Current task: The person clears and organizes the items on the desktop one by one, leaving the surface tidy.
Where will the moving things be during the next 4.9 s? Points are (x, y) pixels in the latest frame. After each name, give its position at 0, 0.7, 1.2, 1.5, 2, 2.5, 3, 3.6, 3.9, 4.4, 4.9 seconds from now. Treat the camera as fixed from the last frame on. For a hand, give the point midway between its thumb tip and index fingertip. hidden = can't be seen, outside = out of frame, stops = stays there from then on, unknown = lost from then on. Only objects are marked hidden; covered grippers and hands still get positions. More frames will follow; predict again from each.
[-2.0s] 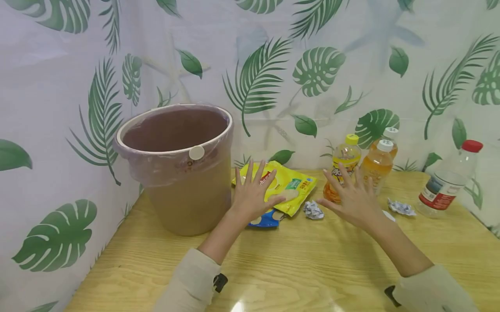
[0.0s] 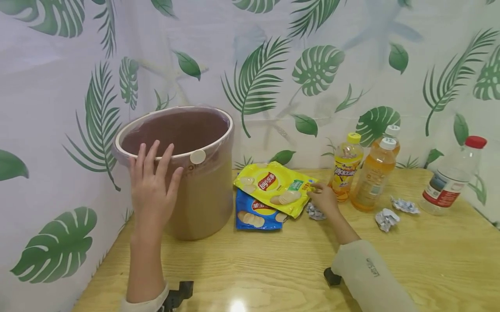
yellow Lay's chip bag: (275, 186) (273, 187) (272, 196) (273, 202) (269, 205) (274, 206) (275, 211) (278, 207) (279, 203) (281, 193) (286, 179)
right hand: (312, 185) (320, 180) (314, 183) (313, 187) (306, 194) (305, 200) (305, 198) (308, 198) (309, 195) (311, 187) (316, 177)

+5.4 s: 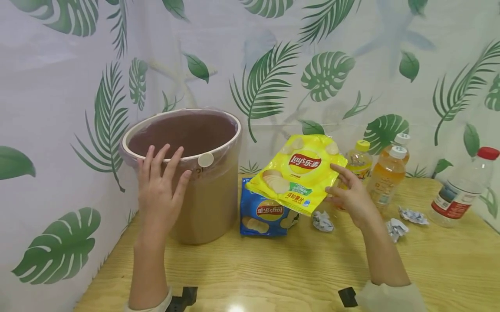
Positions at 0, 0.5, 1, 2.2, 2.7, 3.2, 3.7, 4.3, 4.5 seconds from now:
yellow Lay's chip bag: (299, 172) (309, 149) (315, 122) (262, 101) (245, 100) (238, 102) (227, 108) (216, 121) (209, 145)
right hand: (331, 172) (341, 152) (346, 130) (289, 107) (270, 106) (260, 112) (251, 118) (244, 124) (244, 126)

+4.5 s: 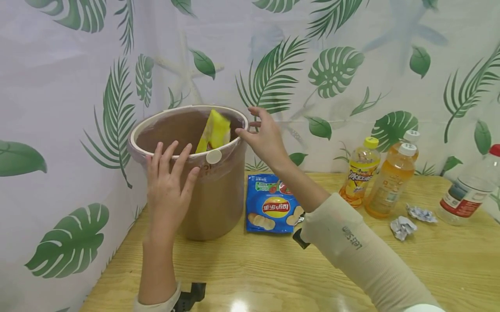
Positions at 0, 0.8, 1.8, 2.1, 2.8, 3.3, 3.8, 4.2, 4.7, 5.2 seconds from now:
right hand: (251, 123) (282, 144) (303, 185) (306, 189) (305, 196) (306, 199) stops

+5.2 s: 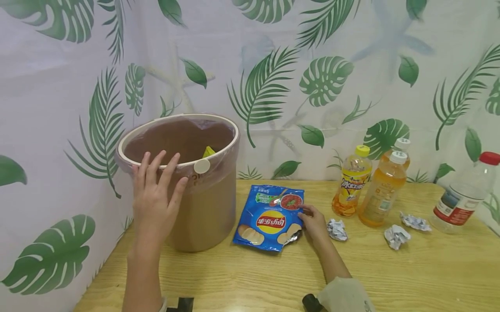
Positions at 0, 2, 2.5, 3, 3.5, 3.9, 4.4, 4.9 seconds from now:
blue Lay's chip bag: (270, 218) (280, 201) (284, 191) (287, 176) (295, 165) (302, 149) (307, 132) (306, 115)
right hand: (303, 205) (315, 189) (321, 182) (326, 173) (335, 163) (344, 148) (351, 132) (351, 115)

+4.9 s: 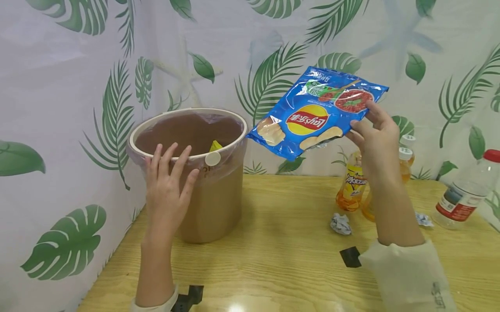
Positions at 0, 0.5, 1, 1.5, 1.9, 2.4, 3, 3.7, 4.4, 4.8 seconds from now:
blue Lay's chip bag: (316, 111) (310, 99) (284, 102) (262, 105) (252, 107) (241, 114) (233, 120) (227, 124) (210, 149) (210, 149)
right hand: (359, 112) (353, 99) (323, 100) (294, 102) (280, 107) (267, 116) (257, 120) (251, 125) (258, 131) (296, 149)

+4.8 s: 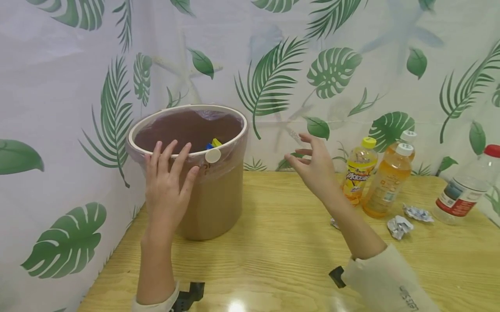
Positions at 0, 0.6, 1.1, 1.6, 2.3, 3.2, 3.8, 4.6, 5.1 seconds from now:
crumpled paper ball: (334, 224) (334, 224) (334, 224) (342, 220) (341, 222) (341, 222) (341, 220) (326, 209) (308, 196)
right hand: (296, 146) (345, 187) (351, 203) (345, 212) (341, 215) (342, 215) (342, 212) (328, 204) (313, 192)

